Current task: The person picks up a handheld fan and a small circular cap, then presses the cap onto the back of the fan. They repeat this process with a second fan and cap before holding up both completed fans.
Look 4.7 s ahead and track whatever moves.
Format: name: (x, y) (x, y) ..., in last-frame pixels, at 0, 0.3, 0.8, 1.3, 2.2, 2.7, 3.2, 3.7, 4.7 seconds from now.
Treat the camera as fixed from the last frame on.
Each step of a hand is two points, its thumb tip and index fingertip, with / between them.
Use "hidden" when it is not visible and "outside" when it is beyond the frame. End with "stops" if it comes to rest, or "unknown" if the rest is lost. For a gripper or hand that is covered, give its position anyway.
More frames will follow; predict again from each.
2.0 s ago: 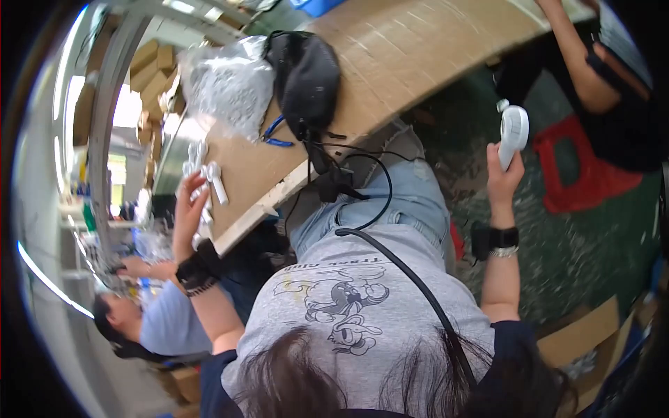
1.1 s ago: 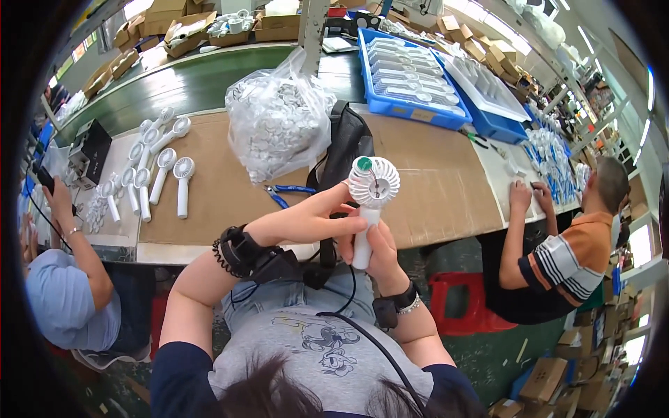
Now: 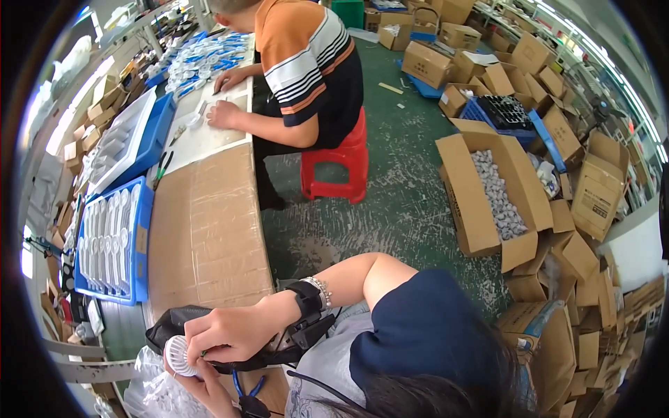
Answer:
white handheld fan: (184, 358) (176, 365) (174, 386) (178, 404) (187, 404) (194, 414) outside (187, 402) (194, 400)
small round white cap: hidden hidden (215, 382) (199, 379) (217, 387) (213, 387) (209, 386) (206, 373) (212, 373)
left hand: (194, 358)/(167, 346) (182, 362)/(158, 353) (176, 378)/(151, 371) (179, 391)/(149, 390) (186, 395)/(153, 391) (208, 401)/(164, 401) (201, 402)/(164, 405) (189, 391)/(157, 388) (194, 390)/(161, 386)
right hand: (212, 361)/(202, 364) (209, 372)/(201, 377) (219, 396)/(210, 400) (212, 387)/(190, 388) (222, 397)/(214, 391) (222, 393)/(208, 388) (498, 135)/(510, 129) (552, 189)/(558, 191) (554, 194)/(563, 197)

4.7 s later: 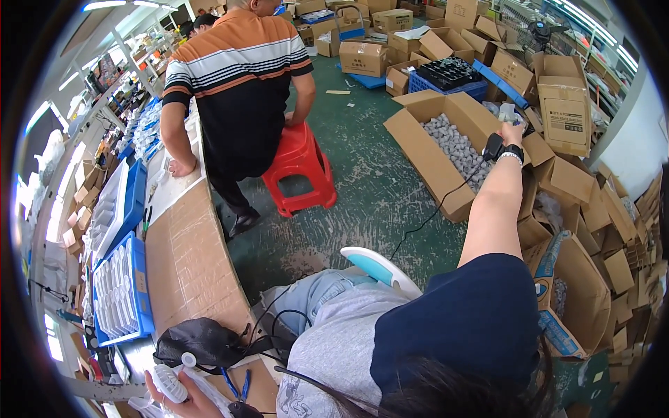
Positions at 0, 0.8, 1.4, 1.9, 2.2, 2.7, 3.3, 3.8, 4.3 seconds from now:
white handheld fan: (175, 385) (174, 387) (176, 392) (183, 397) (178, 398) (163, 394) (163, 399) (162, 412) (161, 414)
small round white cap: (188, 359) (187, 362) (190, 367) (181, 371) (184, 370) (181, 379) (174, 388) (173, 397) (167, 392)
left hand: (174, 375)/(148, 372) (173, 379)/(146, 377) (179, 383)/(145, 386) (187, 387)/(155, 389) (182, 389)/(154, 386) (167, 391)/(145, 389) (170, 397)/(144, 395) (166, 404)/(143, 404) (168, 405)/(144, 409)
right hand: (504, 123)/(518, 124) (501, 118)/(503, 120) (284, 147)/(276, 141) (198, 385)/(172, 381) (195, 384)/(179, 381) (194, 392)/(182, 388) (185, 395)/(177, 394) (183, 406)/(175, 404) (178, 399)/(165, 400)

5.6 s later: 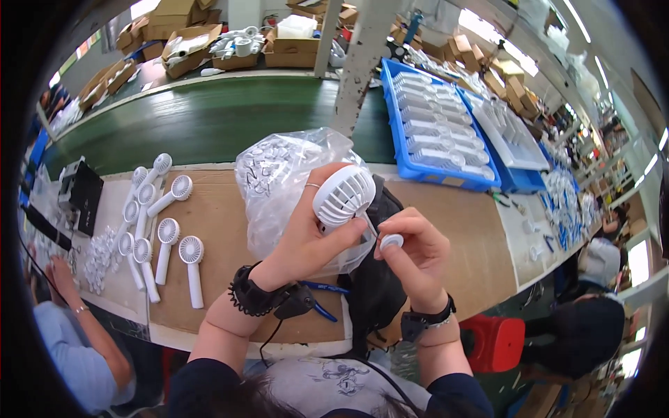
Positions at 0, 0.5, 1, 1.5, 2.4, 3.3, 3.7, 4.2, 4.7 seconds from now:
white handheld fan: (344, 202) (327, 190) (315, 186) (328, 191) (348, 206) (334, 202) (332, 204) (364, 210) (362, 210)
small round white cap: (391, 243) (372, 226) (363, 226) (361, 233) hidden (372, 235) (374, 248) (380, 233) (368, 238)
left hand: (361, 225)/(349, 165) (348, 213)/(335, 158) (310, 195)/(297, 157) (332, 197)/(308, 149) (345, 216)/(324, 162) (321, 206)/(307, 162) (304, 212)/(305, 181) (362, 214)/(359, 185) (362, 213)/(362, 189)
right hand: (384, 248)/(382, 227) (362, 228)/(354, 201) (360, 233)/(359, 215) (357, 241)/(362, 224) (361, 257)/(368, 240) (366, 250)/(375, 235) (376, 256)/(379, 246) (381, 241)/(384, 228) (375, 241)/(372, 231)

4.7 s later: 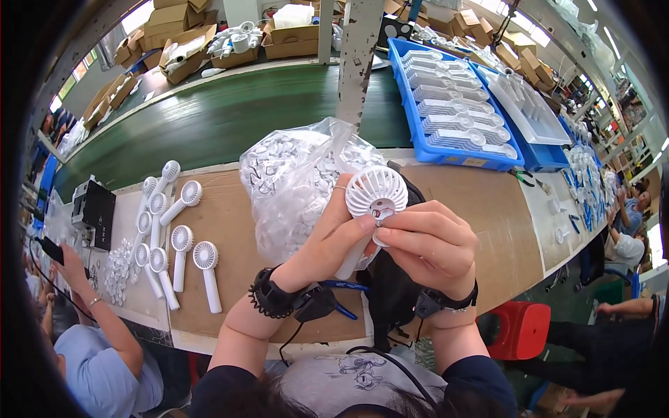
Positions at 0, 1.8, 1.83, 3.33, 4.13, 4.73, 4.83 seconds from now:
white handheld fan: (373, 207) (349, 202) (347, 201) (374, 208) (367, 207) (328, 196) (330, 195)
small round white cap: (380, 238) hidden hidden (385, 220) hidden hidden hidden
left hand: (373, 210)/(373, 182) (327, 220)/(297, 176) (326, 221)/(297, 175) (376, 228)/(364, 195) (362, 227)/(349, 189) (304, 189)/(290, 158) (304, 185)/(295, 156)
right hand: (389, 239)/(384, 232) (382, 241)/(389, 223) (382, 242)/(389, 224) (387, 225)/(404, 218) (392, 223)/(406, 180) (361, 223)/(367, 176) (361, 222)/(367, 178)

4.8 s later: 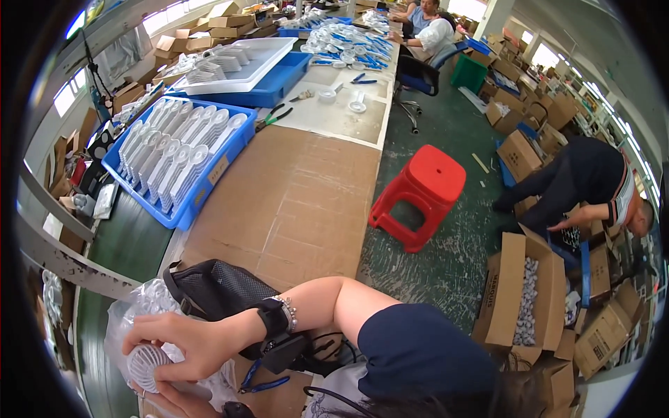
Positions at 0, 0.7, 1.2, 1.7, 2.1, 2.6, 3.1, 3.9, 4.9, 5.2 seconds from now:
white handheld fan: (153, 370) (151, 367) (157, 368) (156, 366) (157, 366) (154, 360) (153, 359) (156, 359) (159, 349) (166, 345)
small round white cap: hidden (152, 373) (159, 373) (156, 372) (158, 373) (160, 370) (159, 368) (166, 360) (158, 337) (156, 330)
left hand: (145, 377)/(129, 360) (146, 377)/(129, 363) (161, 379)/(135, 368) (160, 376)/(139, 359) (159, 376)/(138, 358) (162, 375)/(135, 353) (162, 372)/(135, 351) (167, 373)/(136, 347) (165, 362)/(141, 339) (157, 352)/(148, 324)
right hand: (165, 378)/(135, 355) (165, 374)/(125, 349) (175, 372)/(124, 350) (169, 369)/(120, 345) (171, 369)/(121, 346) (174, 366)/(125, 347) (172, 365)/(126, 345) (174, 369)/(126, 332) (169, 356)/(127, 320) (173, 349)/(129, 308)

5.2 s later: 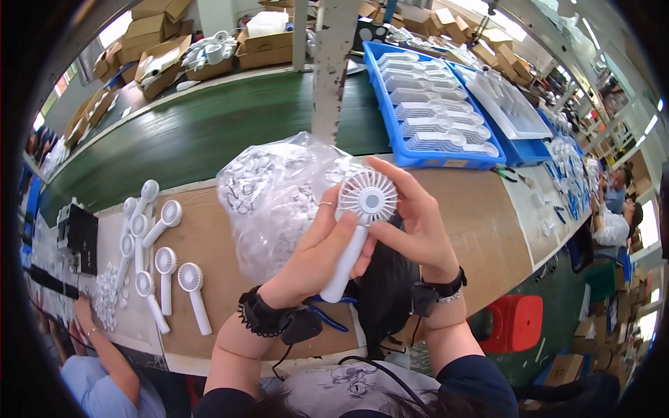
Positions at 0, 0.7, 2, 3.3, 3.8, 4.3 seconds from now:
white handheld fan: (362, 217) (370, 255) (386, 292) (341, 306) (394, 296) (382, 296)
left hand: (349, 212)/(356, 185) (347, 229)/(374, 231) (365, 245)/(385, 274) (308, 240)/(331, 247) (376, 309)/(389, 297) (339, 313)/(349, 308)
right hand: (370, 229)/(371, 161) (394, 270)/(396, 238) (401, 290)/(411, 277) (394, 330)/(395, 298) (390, 320)/(388, 289) (394, 314)/(397, 294)

